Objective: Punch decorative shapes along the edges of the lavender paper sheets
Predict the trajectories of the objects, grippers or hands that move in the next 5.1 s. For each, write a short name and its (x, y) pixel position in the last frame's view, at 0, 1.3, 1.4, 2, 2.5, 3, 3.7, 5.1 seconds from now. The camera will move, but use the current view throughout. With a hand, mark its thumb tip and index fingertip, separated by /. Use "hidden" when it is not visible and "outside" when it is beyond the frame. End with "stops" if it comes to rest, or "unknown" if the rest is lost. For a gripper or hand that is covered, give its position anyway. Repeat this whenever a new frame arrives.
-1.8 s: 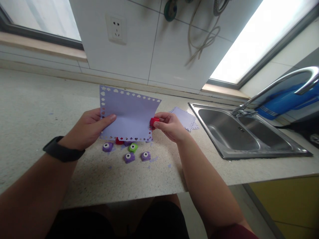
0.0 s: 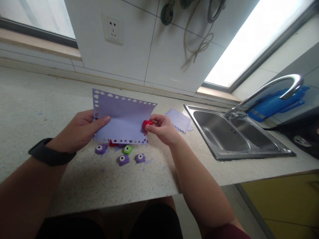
lavender paper sheet with punched edges: (122, 119) (123, 123) (121, 124) (114, 127) (103, 132) (107, 152) (115, 165) (139, 98)
red craft punch: (147, 125) (151, 128) (151, 130) (149, 133) (151, 129) (152, 134) (140, 147) (159, 112)
left hand: (112, 117)/(115, 117) (109, 123)/(109, 121) (108, 126)/(108, 120) (98, 139)/(91, 89) (21, 79)/(94, 95) (136, 132)/(162, 114) (130, 135)/(156, 134) (108, 100)/(128, 102)
right hand: (145, 129)/(145, 123) (144, 135)/(152, 129) (144, 137)/(151, 130) (142, 139)/(145, 131) (145, 137)/(142, 123) (148, 142)/(138, 128) (133, 151)/(121, 140) (155, 110)/(152, 111)

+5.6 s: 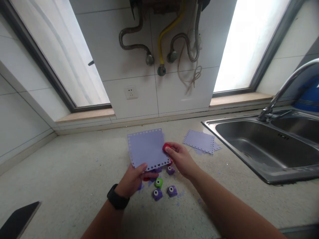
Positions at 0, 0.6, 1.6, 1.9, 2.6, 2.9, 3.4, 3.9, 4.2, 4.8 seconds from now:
lavender paper sheet with punched edges: (148, 149) (145, 146) (126, 144) (129, 144) (131, 143) (131, 141) (135, 140) (138, 142) (142, 142) (144, 141)
red craft punch: (167, 148) (174, 151) (169, 160) (169, 160) (169, 160) (169, 160) (169, 160) (169, 160) (169, 160) hidden
red craft punch: (158, 155) (158, 155) (158, 155) (158, 155) (158, 155) (158, 155) (158, 152) (166, 139) (171, 143) (164, 159)
left hand: (148, 162)/(151, 154) (142, 156)/(139, 151) (126, 154)/(123, 152) (127, 154)/(124, 151) (129, 154)/(126, 151) (128, 151)/(126, 149) (132, 150)/(129, 148) (133, 150)/(132, 147) (137, 150)/(136, 145) (144, 154)/(141, 149)
right hand: (165, 148)/(163, 146) (171, 148)/(174, 153) (195, 179)/(195, 187) (198, 177)/(197, 174) (169, 149)/(165, 152) (158, 148)/(155, 150) (159, 156)/(156, 156) (167, 141)/(168, 140) (173, 144)/(176, 144) (162, 163)/(162, 154)

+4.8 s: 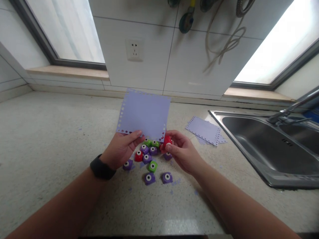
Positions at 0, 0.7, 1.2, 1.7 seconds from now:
lavender paper sheet with punched edges: (145, 116) (153, 116) (144, 120) (146, 139)
red craft punch: (167, 142) (164, 154) (167, 152) (166, 155)
left hand: (142, 131)/(139, 125) (150, 134)/(149, 130) (154, 149)/(152, 155) (157, 150)/(156, 157)
right hand: (165, 147)/(166, 136) (161, 149)/(158, 150) (164, 144)/(163, 149) (163, 145)/(163, 151)

